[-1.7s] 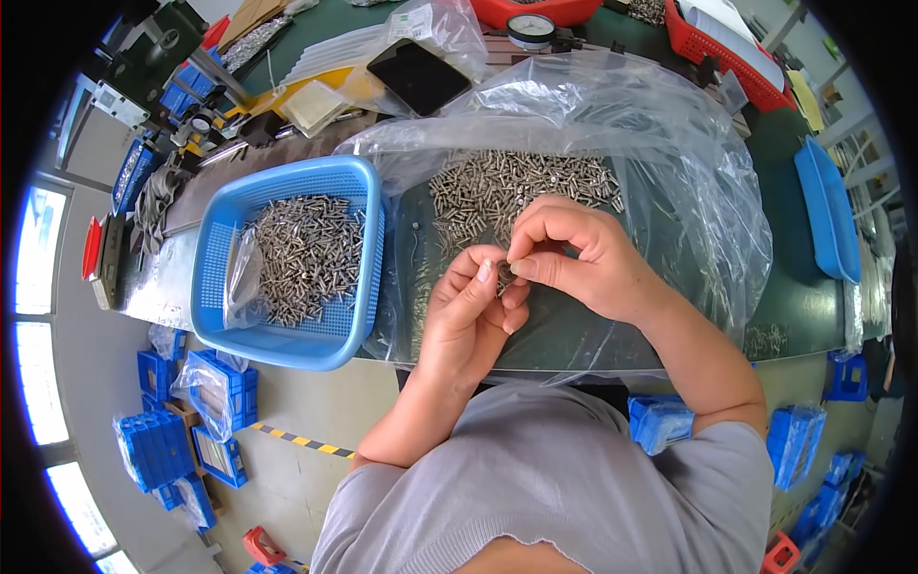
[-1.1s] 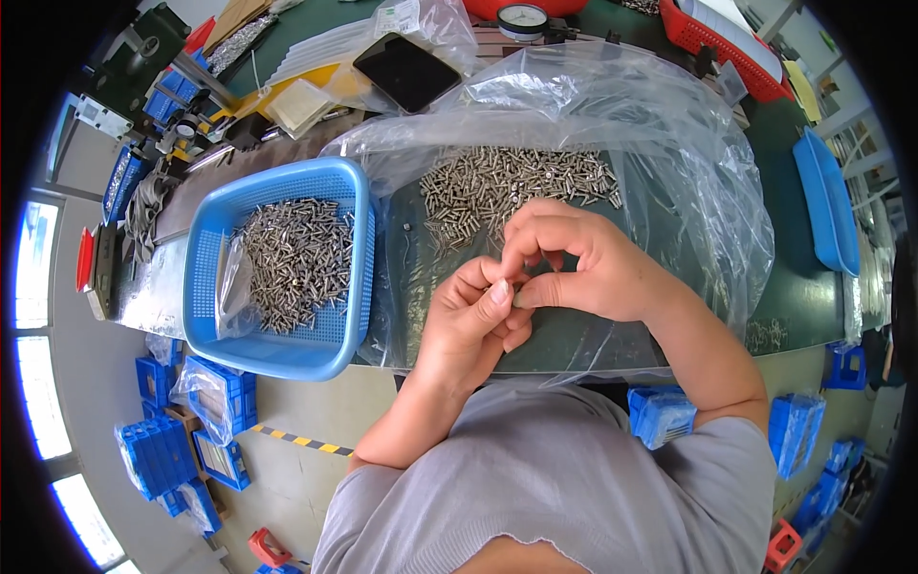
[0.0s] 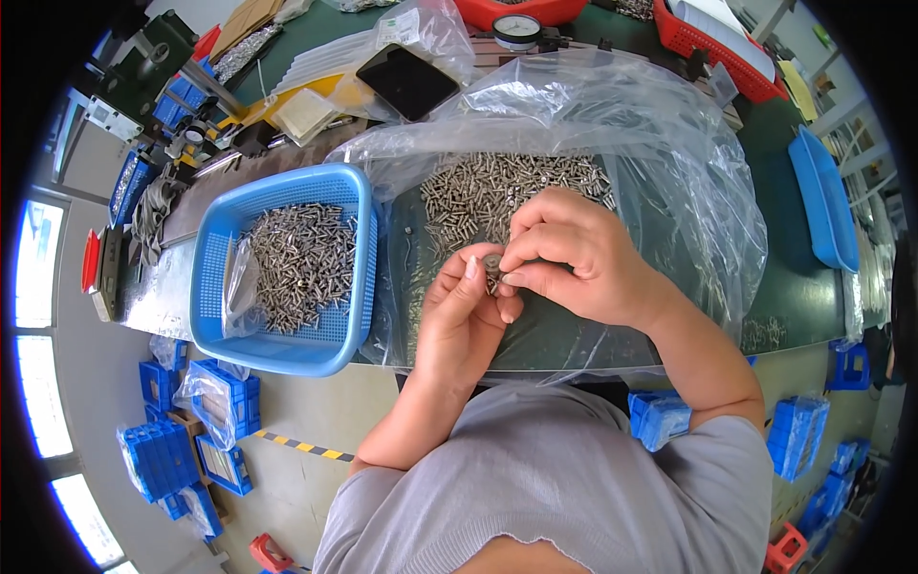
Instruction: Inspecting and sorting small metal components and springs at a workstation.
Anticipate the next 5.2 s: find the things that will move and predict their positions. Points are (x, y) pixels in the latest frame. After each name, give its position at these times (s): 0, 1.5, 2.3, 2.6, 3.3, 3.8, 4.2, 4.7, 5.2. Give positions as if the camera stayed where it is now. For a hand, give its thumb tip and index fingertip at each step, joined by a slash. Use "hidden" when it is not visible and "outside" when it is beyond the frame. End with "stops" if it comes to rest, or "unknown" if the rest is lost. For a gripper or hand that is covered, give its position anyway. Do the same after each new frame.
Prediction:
small round metal ring gauge: (492, 267) (494, 269) (475, 261) (474, 261) (491, 267) (491, 269) (488, 266) (497, 269) (484, 259)
left hand: (472, 262)/(495, 248) (473, 263)/(490, 255) (449, 260)/(476, 248) (445, 260)/(474, 249) (470, 263)/(487, 249) (476, 266)/(488, 256) (463, 257)/(492, 259) (469, 258)/(497, 249) (460, 256)/(488, 240)
right hand: (526, 265)/(524, 250) (510, 267)/(510, 261) (521, 245)/(520, 235) (524, 251)/(521, 237) (507, 261)/(512, 261) (501, 267)/(507, 247) (522, 249)/(513, 237) (514, 268)/(511, 253) (532, 243)/(530, 230)

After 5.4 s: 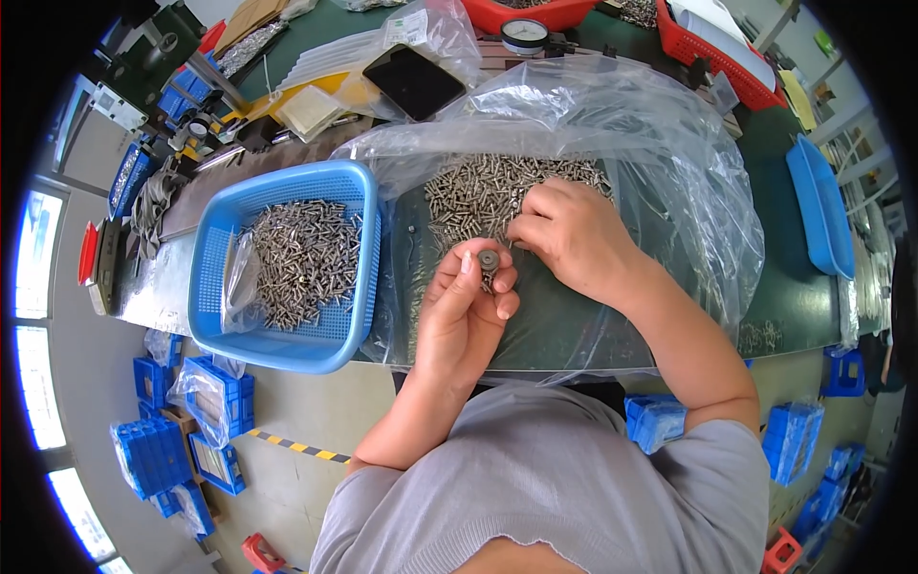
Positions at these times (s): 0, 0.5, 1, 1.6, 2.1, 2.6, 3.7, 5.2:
right hand: (530, 242)/(529, 233) (534, 230)/(531, 220) (524, 237)/(530, 237) (522, 232)/(529, 228) (508, 257)/(518, 258) (507, 261)/(520, 258) (522, 250)/(520, 237) (515, 243)/(508, 228)

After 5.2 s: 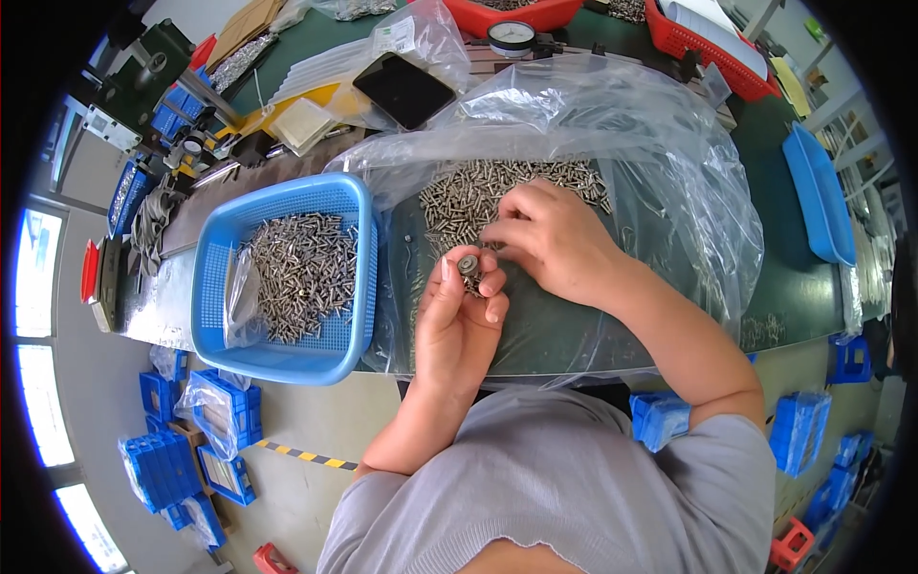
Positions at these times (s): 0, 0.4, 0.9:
small round metal ring gauge: (469, 265) (476, 266) (490, 275)
small bunch of metal pins: (472, 286) (477, 288) (489, 291)
left hand: (440, 264)/(473, 249) (446, 266)/(471, 249) (470, 270)/(485, 262)
right hand: (510, 249)/(503, 233) (518, 246)/(516, 235) (508, 275)/(504, 263)

